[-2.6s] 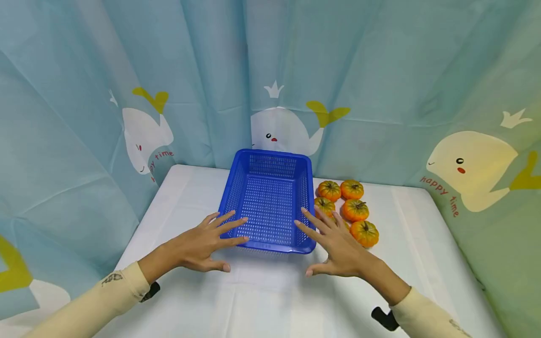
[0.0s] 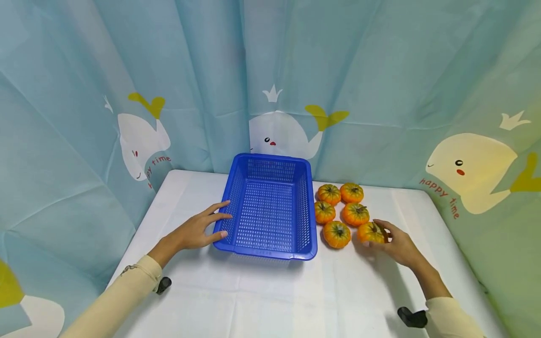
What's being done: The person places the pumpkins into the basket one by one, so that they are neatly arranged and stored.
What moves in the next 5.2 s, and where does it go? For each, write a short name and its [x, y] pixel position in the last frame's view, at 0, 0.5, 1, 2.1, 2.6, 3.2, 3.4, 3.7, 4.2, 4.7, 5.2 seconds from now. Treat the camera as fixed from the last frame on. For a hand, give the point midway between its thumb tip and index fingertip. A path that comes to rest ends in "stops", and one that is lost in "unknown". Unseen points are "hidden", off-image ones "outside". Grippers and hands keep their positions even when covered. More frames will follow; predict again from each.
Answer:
small orange pumpkin: [371, 235] [367, 221] [350, 207] [307, 183] [289, 177] [270, 179] [267, 180] [263, 181] [263, 188] [260, 187] [258, 185]
right hand: [379, 232] [375, 218] [359, 204] [315, 181] [299, 174] [280, 176] [277, 176] [274, 178] [275, 185] stops

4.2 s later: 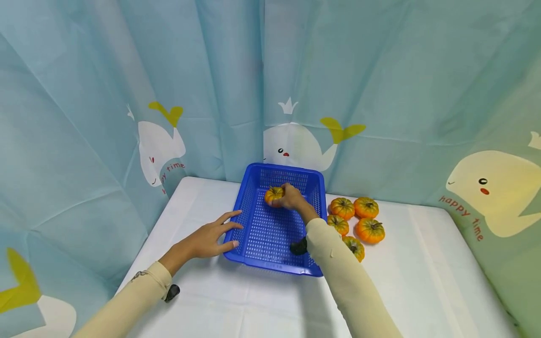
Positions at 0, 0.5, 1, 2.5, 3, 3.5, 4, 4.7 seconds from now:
right hand: [287, 195] [284, 195] [283, 194] [284, 190] [294, 175] [326, 188] [349, 214] [361, 242]

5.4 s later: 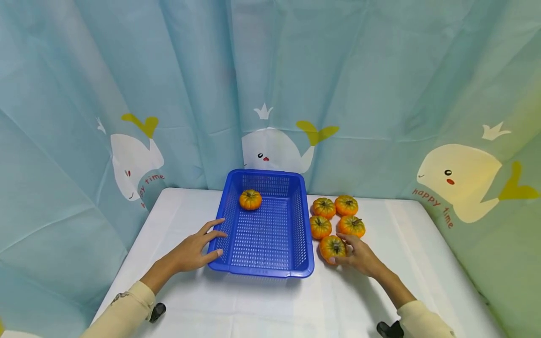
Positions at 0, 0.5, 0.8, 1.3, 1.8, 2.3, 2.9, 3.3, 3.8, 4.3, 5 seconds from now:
small orange pumpkin: [332, 249] [332, 250] [332, 250] [336, 249] [341, 231] [333, 221] [319, 215] [308, 209] [295, 206] [283, 206] [272, 207]
right hand: [344, 245] [344, 249] [344, 250] [347, 247] [351, 230] [343, 219] [329, 214] [318, 207] [304, 204] [292, 204] [281, 207]

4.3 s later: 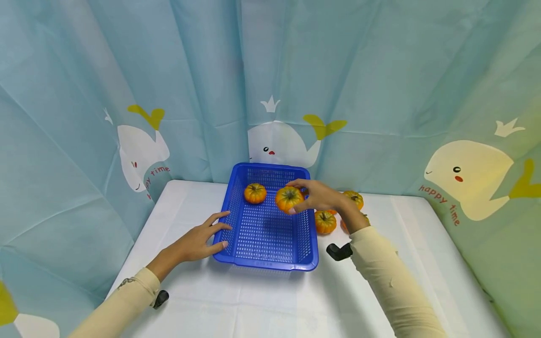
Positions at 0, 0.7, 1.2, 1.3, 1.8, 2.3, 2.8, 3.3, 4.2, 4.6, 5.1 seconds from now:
small orange pumpkin: [289, 200] [278, 202] [270, 204] [268, 205] [261, 206] [257, 210] [254, 213] [253, 216] stops
right hand: [298, 199] [286, 201] [281, 203] [279, 203] [272, 205] [268, 207] [266, 210] stops

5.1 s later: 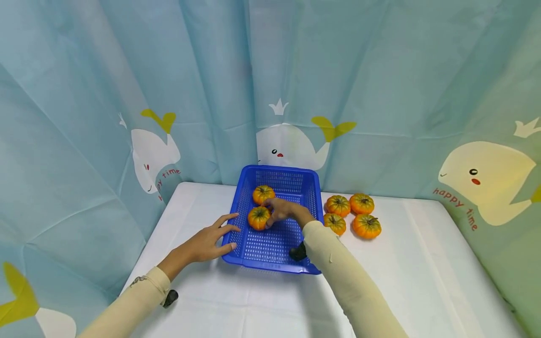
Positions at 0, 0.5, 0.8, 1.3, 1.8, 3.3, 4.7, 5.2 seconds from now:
right hand: [274, 216] [274, 217] [275, 213] [274, 199] [297, 193] [378, 219] stops

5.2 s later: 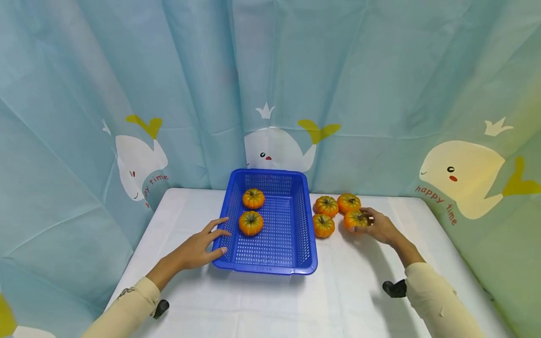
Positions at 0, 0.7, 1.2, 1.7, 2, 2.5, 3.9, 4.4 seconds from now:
small orange pumpkin: [357, 222] [349, 210] [341, 207] [329, 206] [325, 205] [317, 202] [291, 196] [286, 197]
right hand: [367, 220] [359, 209] [350, 204] [340, 204] [334, 204] [325, 201] [301, 194] [294, 195]

